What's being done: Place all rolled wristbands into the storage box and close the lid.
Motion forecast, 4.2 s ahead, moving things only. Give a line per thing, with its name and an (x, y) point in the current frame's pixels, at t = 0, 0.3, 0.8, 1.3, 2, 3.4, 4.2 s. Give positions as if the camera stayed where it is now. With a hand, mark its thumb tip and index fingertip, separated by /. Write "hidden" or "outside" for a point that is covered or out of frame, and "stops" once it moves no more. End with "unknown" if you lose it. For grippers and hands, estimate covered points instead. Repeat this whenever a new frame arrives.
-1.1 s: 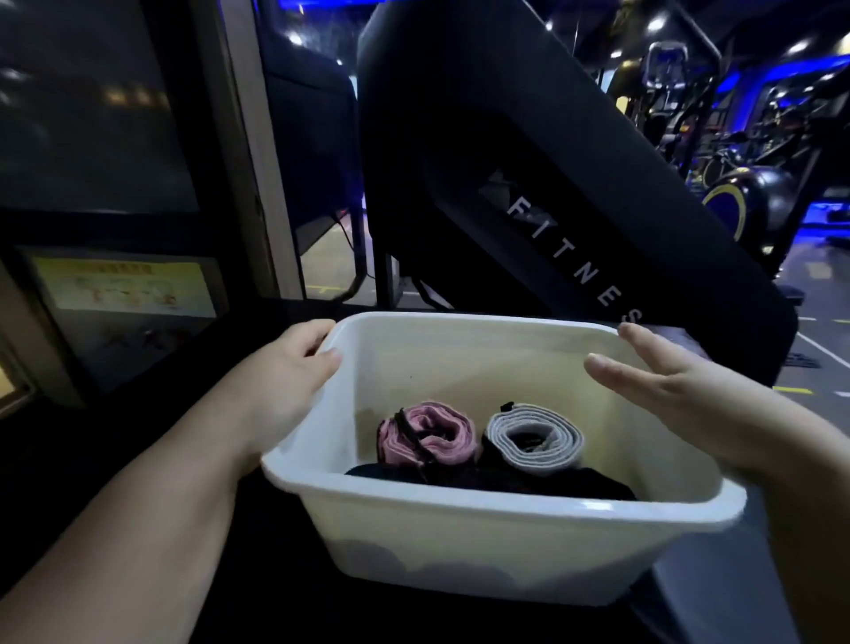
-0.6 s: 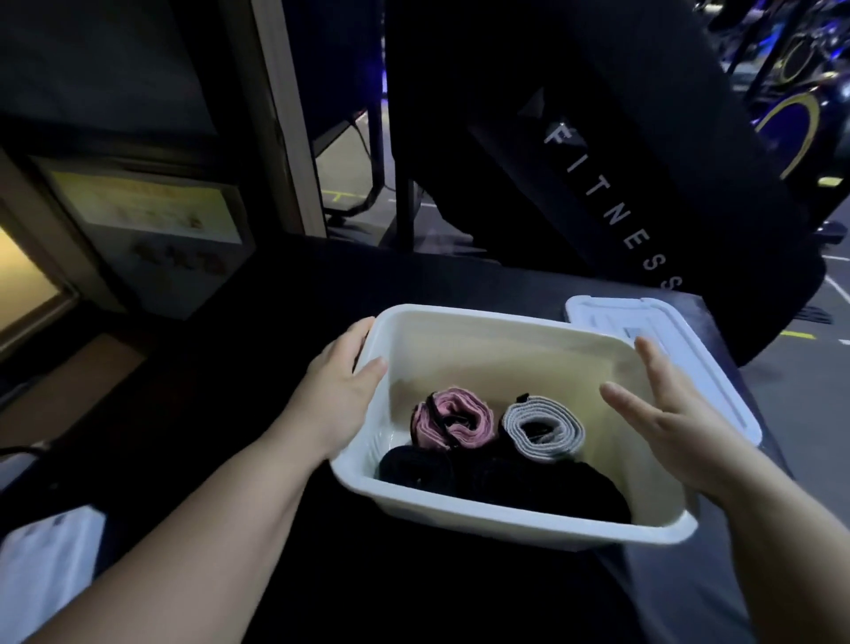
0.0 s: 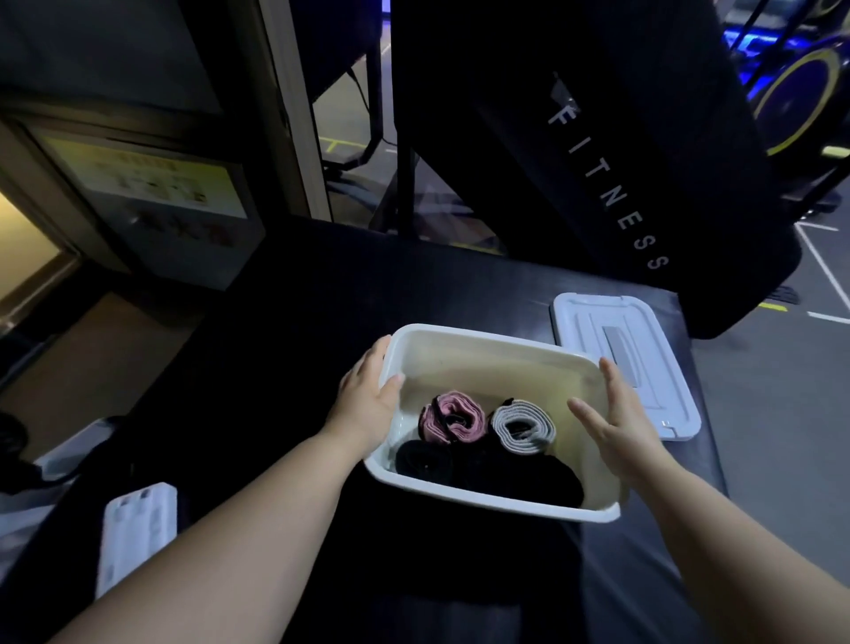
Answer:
pale box lid with gray handle: (627, 359) (627, 359) (627, 359) (627, 359) (627, 359) (709, 297) (508, 391)
left hand: (394, 374)/(384, 333) (397, 373)/(386, 333) (401, 364)/(392, 333) (582, 347)/(567, 329) (647, 404)/(604, 390) (682, 348)/(668, 339) (387, 384)/(385, 393)
right hand: (567, 402)/(602, 359) (569, 399)/(600, 358) (574, 393)/(602, 355) (669, 401)/(674, 378) (708, 432)/(702, 423) (778, 388)/(815, 354) (618, 435)/(613, 406)

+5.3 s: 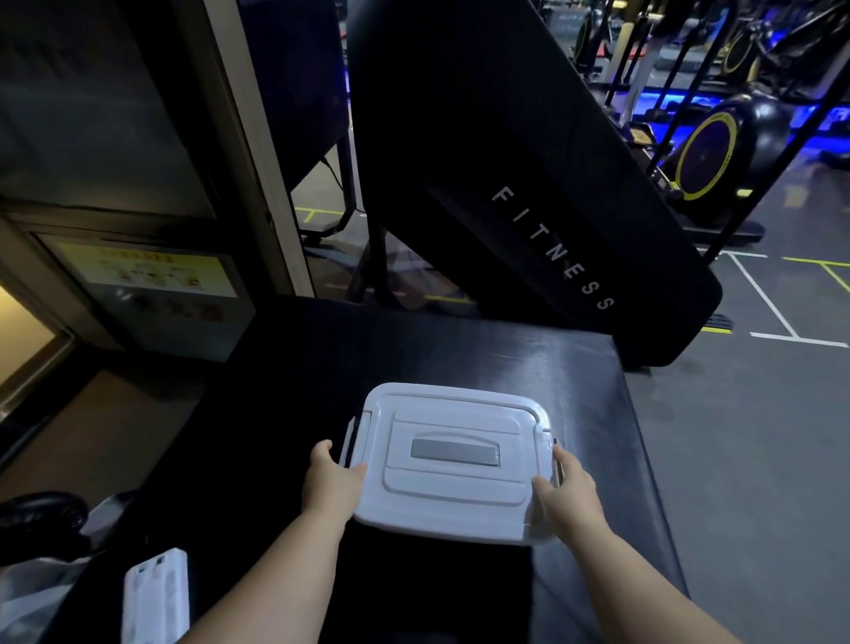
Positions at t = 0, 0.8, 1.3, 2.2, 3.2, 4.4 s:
white plastic storage box: (449, 511) (451, 512) (454, 515) (453, 518) (465, 447) (470, 378)
pale box lid with gray handle: (454, 458) (454, 457) (454, 458) (455, 458) (466, 397) (472, 332)
left hand: (359, 463)/(326, 439) (365, 457)/(352, 451) (365, 459)/(352, 445) (366, 458)/(352, 440) (391, 394)/(371, 373) (408, 329)/(389, 317)
right hand: (539, 482)/(552, 447) (537, 480)/(553, 445) (535, 482)/(562, 481) (541, 477)/(547, 491) (532, 414)/(542, 405) (530, 344)/(532, 339)

